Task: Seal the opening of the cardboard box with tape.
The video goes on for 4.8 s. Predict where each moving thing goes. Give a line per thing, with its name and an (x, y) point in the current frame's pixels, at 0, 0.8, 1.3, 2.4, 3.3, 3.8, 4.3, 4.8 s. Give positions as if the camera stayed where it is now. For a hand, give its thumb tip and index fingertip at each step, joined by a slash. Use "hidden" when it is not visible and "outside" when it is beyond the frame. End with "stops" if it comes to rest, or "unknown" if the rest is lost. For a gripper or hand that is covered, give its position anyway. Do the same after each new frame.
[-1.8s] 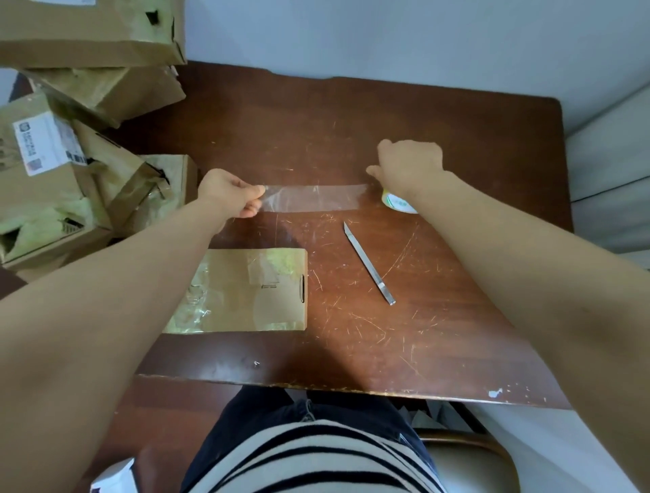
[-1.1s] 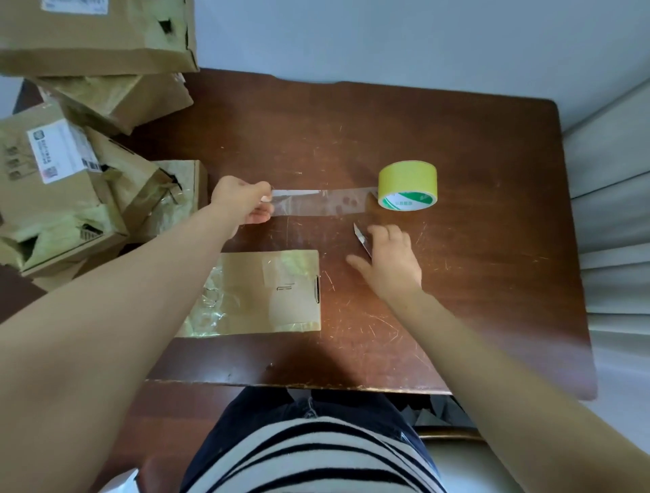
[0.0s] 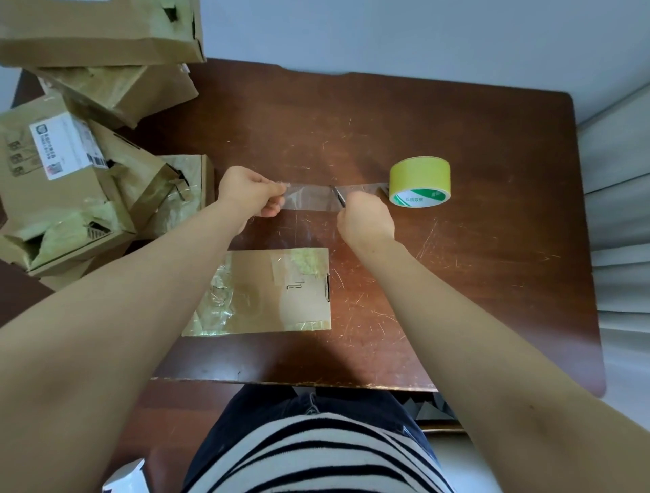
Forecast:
metal utility knife: (340, 198) (371, 240) hidden (356, 278) stops
strip of clear tape: hidden (301, 181) (253, 233) (217, 297) (218, 295) (218, 294) (221, 301) hidden
left hand: (284, 187)/(279, 192) (272, 166)/(269, 172) (225, 222)/(224, 231) (193, 287)/(193, 295) (209, 300)/(173, 259) (208, 300)/(161, 261) (204, 289)/(192, 273) (254, 339)/(227, 273)
right hand: (354, 213)/(351, 213) (383, 282)/(387, 237) (280, 231)/(288, 238) (241, 291)/(240, 310) (242, 292)/(242, 307) (242, 291)/(243, 306) (242, 290)/(243, 304) (279, 262)/(297, 278)

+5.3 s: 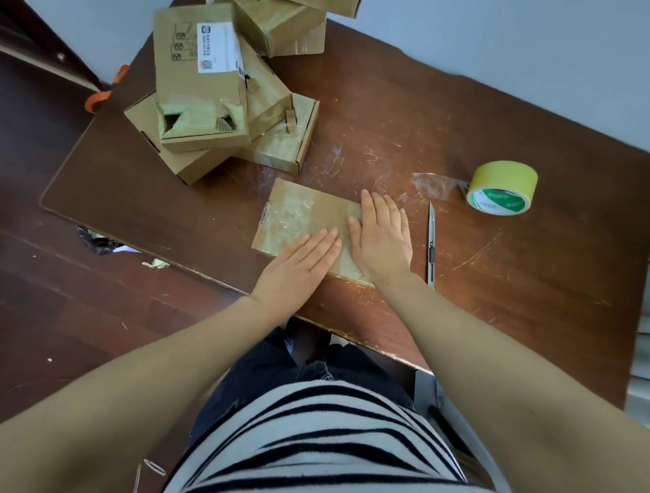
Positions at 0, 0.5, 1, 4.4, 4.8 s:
yellowish packing tape roll: (502, 188) (502, 188) (502, 188) (510, 198) (498, 256)
left hand: (313, 264)/(330, 233) (297, 274)/(275, 205) (294, 270)/(276, 202) (442, 169)/(434, 200) (427, 152)/(428, 154)
right hand: (354, 216)/(368, 191) (355, 215)/(367, 197) (356, 215)/(367, 197) (480, 160)/(479, 166) (470, 196)/(475, 218)

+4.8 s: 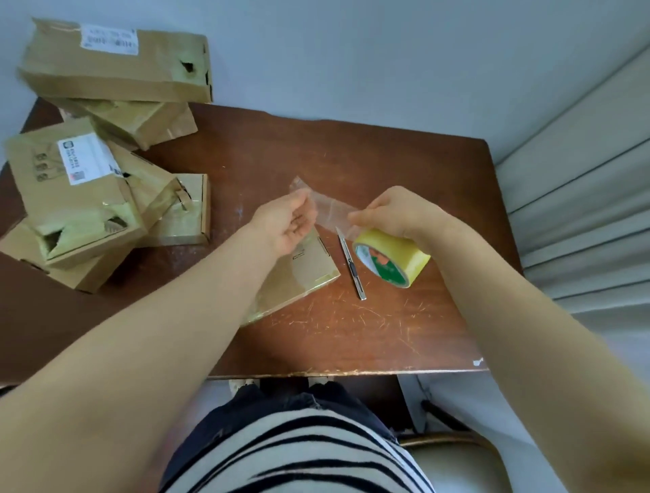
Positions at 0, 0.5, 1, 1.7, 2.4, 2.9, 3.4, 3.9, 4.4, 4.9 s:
yellowish packing tape roll: (391, 257) (344, 294) (338, 297) (328, 292) (327, 292) (327, 293) (327, 302) (328, 300) (334, 309) (327, 256)
small flat cardboard box: (294, 276) (294, 276) (294, 276) (294, 276) (294, 276) (294, 276) (294, 276) (294, 276) (294, 276) (253, 266)
left hand: (310, 193)/(311, 194) (289, 214)/(283, 209) (284, 212)/(284, 213) (285, 218)/(283, 220) (304, 227)/(295, 215) (325, 260)/(317, 228) (300, 241)/(278, 224) (318, 255)/(294, 226) (310, 305)/(313, 264) (292, 275)/(295, 244)
right hand: (350, 220)/(363, 233) (349, 281)/(342, 252) (341, 270)/(347, 263) (335, 277)/(339, 268) (334, 276)/(338, 263) (335, 274)/(339, 264) (333, 277)/(338, 264) (334, 277)/(338, 263) (332, 279)/(347, 257) (312, 225)/(324, 196)

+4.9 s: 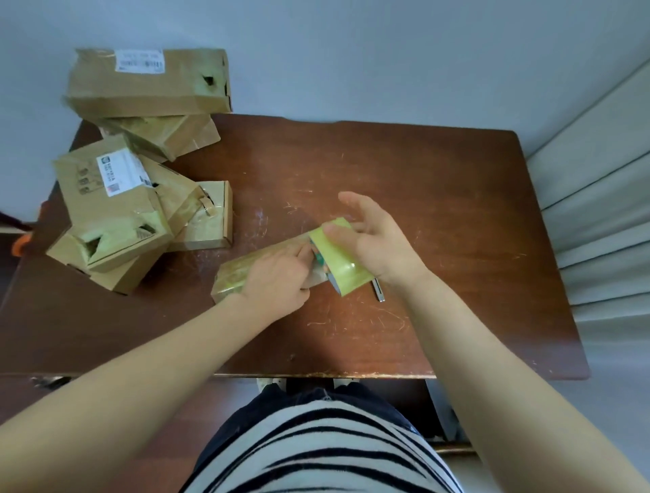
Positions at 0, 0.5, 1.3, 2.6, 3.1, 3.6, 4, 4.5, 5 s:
yellowish packing tape roll: (341, 256) (354, 288) (338, 277) (331, 287) (338, 324) (344, 320) (343, 316) (343, 316) (347, 292)
small flat cardboard box: (266, 267) (293, 262) (288, 252) (278, 263) (278, 264) (275, 265) stops
left hand: (308, 275)/(311, 244) (312, 264)/(307, 227) (314, 258)/(322, 206) (306, 302)/(284, 222) (306, 301)/(286, 223) (337, 228)/(317, 193) (345, 249)/(327, 225) (326, 258)/(330, 244) (303, 289)/(313, 236)
right hand: (323, 226)/(336, 196) (344, 256)/(367, 226) (329, 247)/(353, 225) (332, 266)/(342, 215) (330, 289)/(357, 251) (333, 277)/(375, 255) (340, 285)/(370, 251) (342, 286)/(367, 251) (335, 256)/(367, 218)

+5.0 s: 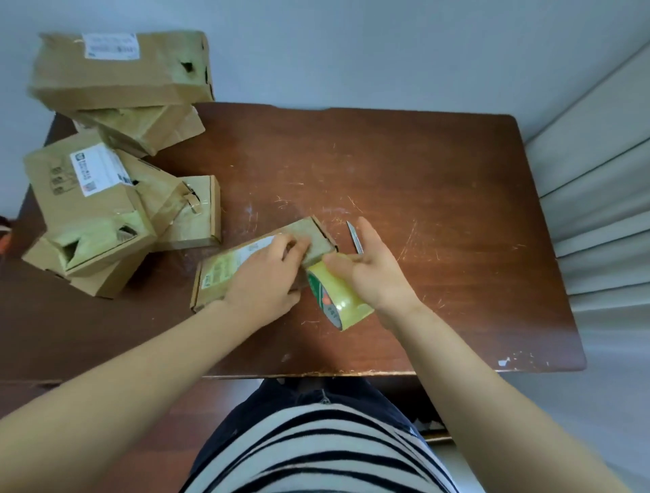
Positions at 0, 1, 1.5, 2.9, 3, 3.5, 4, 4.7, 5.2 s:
yellowish packing tape roll: (339, 292) (324, 265) (307, 220) (337, 333) (336, 334) (338, 331) (341, 329) (336, 327) (331, 332)
metal utility knife: (354, 238) (354, 238) (354, 238) (354, 238) (354, 238) (354, 238) (360, 246) (371, 244) (337, 278)
left hand: (294, 288)/(303, 232) (297, 257)/(307, 210) (297, 239)/(285, 198) (315, 252)/(296, 205) (330, 236)/(300, 202) (343, 251)/(310, 212) (295, 254)/(291, 276) (315, 301)/(327, 304) (315, 301)/(320, 308)
right hand: (325, 255)/(359, 213) (315, 232)/(342, 191) (297, 194)/(300, 217) (324, 301)/(325, 324) (324, 300)/(324, 322) (331, 313)/(326, 322) (368, 263)/(374, 255) (373, 254)/(370, 244) (342, 271)/(339, 279)

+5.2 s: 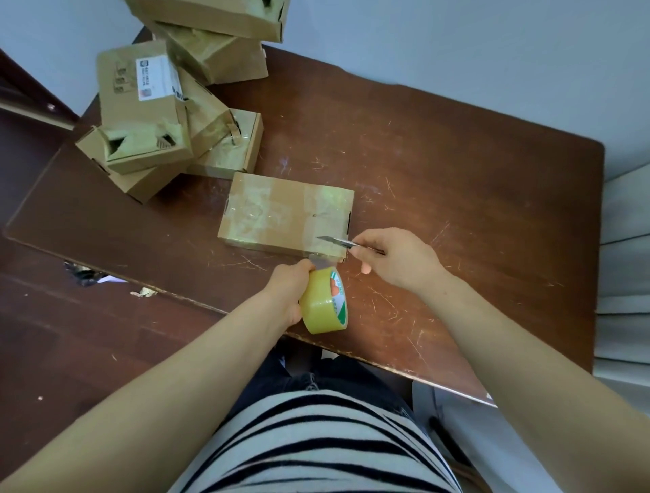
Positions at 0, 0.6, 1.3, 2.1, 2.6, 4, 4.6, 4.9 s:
yellowish packing tape roll: (324, 300) (324, 296) (316, 300) (290, 309) (276, 296) (230, 243) (287, 191) (287, 211)
metal utility knife: (343, 243) (330, 261) (379, 259) (412, 252) stops
small flat cardboard box: (287, 215) (287, 215) (287, 215) (287, 215) (287, 215) (318, 211) (319, 198) (319, 198)
left hand: (319, 267)/(322, 275) (315, 268)/(322, 273) (313, 269)/(321, 274) (292, 273)/(296, 282) (279, 257)/(284, 268) (232, 203)/(244, 210) (298, 149)/(295, 154) (290, 133)/(292, 144)
right hand: (354, 244)/(349, 252) (372, 252)/(362, 265) (393, 268)/(384, 250) (307, 258)/(312, 222) (317, 255)/(298, 217) (271, 219)/(271, 199) (282, 186)/(290, 208) (292, 194)/(294, 224)

